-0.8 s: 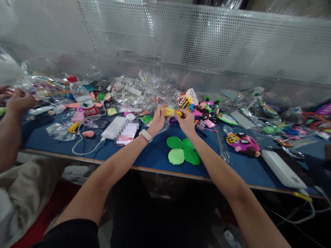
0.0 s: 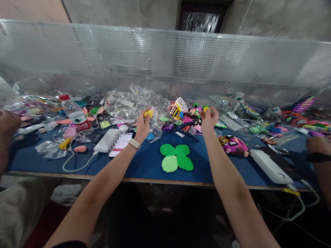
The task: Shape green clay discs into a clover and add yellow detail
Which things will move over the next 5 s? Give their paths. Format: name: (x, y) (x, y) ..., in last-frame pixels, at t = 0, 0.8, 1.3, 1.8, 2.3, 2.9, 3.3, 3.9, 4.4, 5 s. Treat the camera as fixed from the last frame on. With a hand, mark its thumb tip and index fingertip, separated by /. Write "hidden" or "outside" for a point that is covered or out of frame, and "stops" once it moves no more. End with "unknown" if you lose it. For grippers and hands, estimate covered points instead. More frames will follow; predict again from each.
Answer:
yellow clay in clear plastic wrapper: (149, 114) hidden hidden hidden (164, 122) (162, 122) (158, 123) (158, 125) (156, 127) (152, 130)
small yellow clay piece: (206, 109) (179, 121) (166, 123) (166, 125) (186, 121) (212, 115) (203, 118) (186, 123) (172, 128) (171, 126)
left hand: (148, 113)/(149, 109) (159, 129)/(163, 116) (165, 127)/(167, 120) (166, 128)/(166, 126) (163, 123)/(163, 121) (162, 123)/(165, 120) (164, 122)/(161, 124) (164, 122)/(163, 129) (162, 120)/(163, 119) (166, 121)/(169, 122)
right hand: (209, 105)/(209, 108) (181, 110)/(176, 114) (163, 125)/(161, 115) (163, 124)/(167, 129) (180, 115)/(179, 119) (219, 105)/(210, 113) (184, 111)/(181, 117) (172, 117)/(170, 125) (163, 128)/(161, 121) (164, 125)/(164, 123)

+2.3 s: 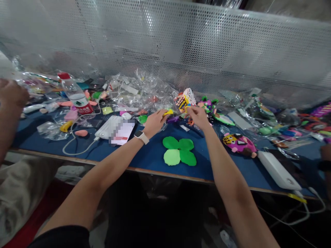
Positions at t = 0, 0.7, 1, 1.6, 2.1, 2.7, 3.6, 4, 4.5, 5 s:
yellow clay in clear plastic wrapper: (169, 113) (167, 113) (163, 113) (163, 115) (160, 118) (156, 120) hidden hidden hidden hidden
small yellow clay piece: (193, 114) (222, 110) (212, 112) (193, 116) (177, 120) stops
left hand: (168, 114)/(168, 112) (168, 113)/(170, 111) (169, 112)/(165, 115) (169, 113)/(167, 120) (167, 111)/(168, 110) (171, 111)/(174, 113) (171, 109)/(173, 118) (170, 114)/(169, 118) (173, 113)/(171, 118) (170, 113)/(167, 121)
right hand: (188, 107)/(186, 111) (232, 100)/(221, 107) (192, 103)/(189, 109) (179, 108)/(176, 117) (168, 119)/(166, 111) (169, 116)/(168, 114) (170, 114)/(168, 114) (167, 118)/(164, 113) (170, 114)/(168, 112) (168, 117)/(168, 115)

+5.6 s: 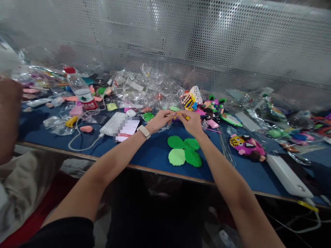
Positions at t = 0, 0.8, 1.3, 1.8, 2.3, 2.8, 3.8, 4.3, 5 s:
small yellow clay piece: (184, 116) (182, 114) (176, 114) (175, 116) (175, 114) (175, 112) hidden hidden (181, 127)
left hand: (178, 111)/(172, 120) (174, 118)/(178, 116) (175, 116)/(174, 115) (176, 118)/(178, 115) (173, 116)/(171, 118) (177, 117)/(176, 110) (187, 132)/(175, 137) (182, 124)/(186, 125) (186, 127)/(185, 130)
right hand: (177, 112)/(176, 112) (176, 111)/(175, 109) (175, 113)/(174, 115) (175, 115)/(183, 114) (175, 115)/(174, 113) (176, 111)/(178, 107) (201, 139)/(205, 146) (205, 143)/(201, 140) (192, 126)/(188, 123)

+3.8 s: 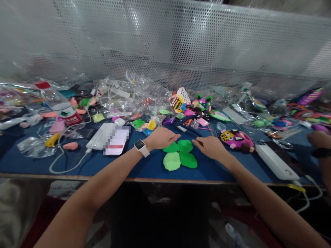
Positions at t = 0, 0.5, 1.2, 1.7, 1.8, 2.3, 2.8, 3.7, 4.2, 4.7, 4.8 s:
small yellow clay piece: hidden hidden (172, 132) (177, 131) (177, 133) (180, 132) (180, 135) (177, 132) stops
left hand: (179, 136)/(168, 142) (172, 128)/(177, 129) (177, 131)/(177, 134) (180, 133)/(186, 126) (181, 134)/(185, 124) (180, 132)/(179, 132) (182, 135)/(178, 138) (180, 133)/(176, 136) (180, 136)/(178, 137) stops
right hand: (194, 141)/(199, 146) (198, 144)/(194, 141) (183, 129)/(178, 126) (176, 135)/(173, 129) (176, 135)/(172, 130) (177, 135)/(174, 128) (177, 135)/(174, 130) (175, 136)/(173, 128) (177, 134)/(173, 130) (176, 134)/(173, 131) (176, 134)/(175, 132)

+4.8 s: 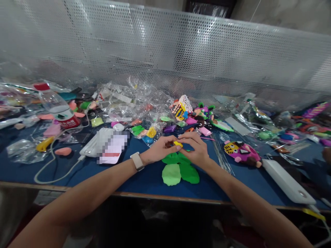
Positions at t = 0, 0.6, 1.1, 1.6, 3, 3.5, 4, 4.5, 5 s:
small yellow clay piece: (178, 144) (181, 143) (181, 144) (179, 146) (178, 145) (173, 154) (173, 156) hidden hidden
left hand: (183, 147)/(180, 148) (183, 146)/(179, 147) (184, 148)/(180, 148) (184, 151)/(183, 149) (180, 143)/(173, 147) (173, 135)/(169, 148) (178, 139)/(180, 138) (194, 148)/(190, 143) (191, 143)/(184, 137)
right hand: (177, 144)/(176, 142) (177, 146)/(176, 141) (178, 145)/(176, 143) (177, 147)/(173, 144) (178, 142)/(175, 142) (173, 152)/(171, 153) (186, 136)/(185, 138) (193, 132)/(192, 136) (191, 133)/(191, 137)

